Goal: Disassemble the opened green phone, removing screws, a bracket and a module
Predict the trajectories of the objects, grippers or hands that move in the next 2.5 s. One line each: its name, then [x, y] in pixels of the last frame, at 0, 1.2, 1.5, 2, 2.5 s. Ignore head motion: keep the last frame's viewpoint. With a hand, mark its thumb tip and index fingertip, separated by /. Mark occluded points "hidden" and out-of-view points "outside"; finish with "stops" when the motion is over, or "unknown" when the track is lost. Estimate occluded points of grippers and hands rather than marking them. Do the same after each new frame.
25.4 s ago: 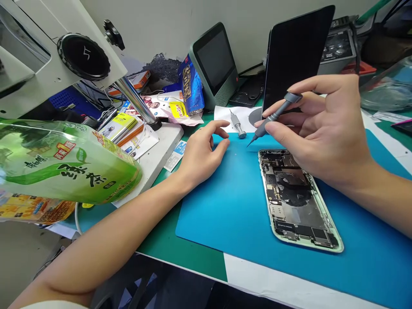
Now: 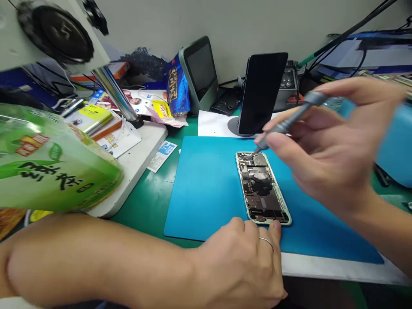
grey precision screwdriver: [288, 123] [274, 126] [276, 126] [280, 119] hidden
left hand: [288, 279]/[282, 223] [223, 151]/[213, 156] [222, 151]/[215, 153] [321, 256]/[272, 249] [321, 276]/[274, 262]
right hand: [265, 143]/[298, 107] [260, 135]/[288, 110] [261, 136]/[290, 108] [273, 125]/[300, 88] [235, 155]/[230, 133]

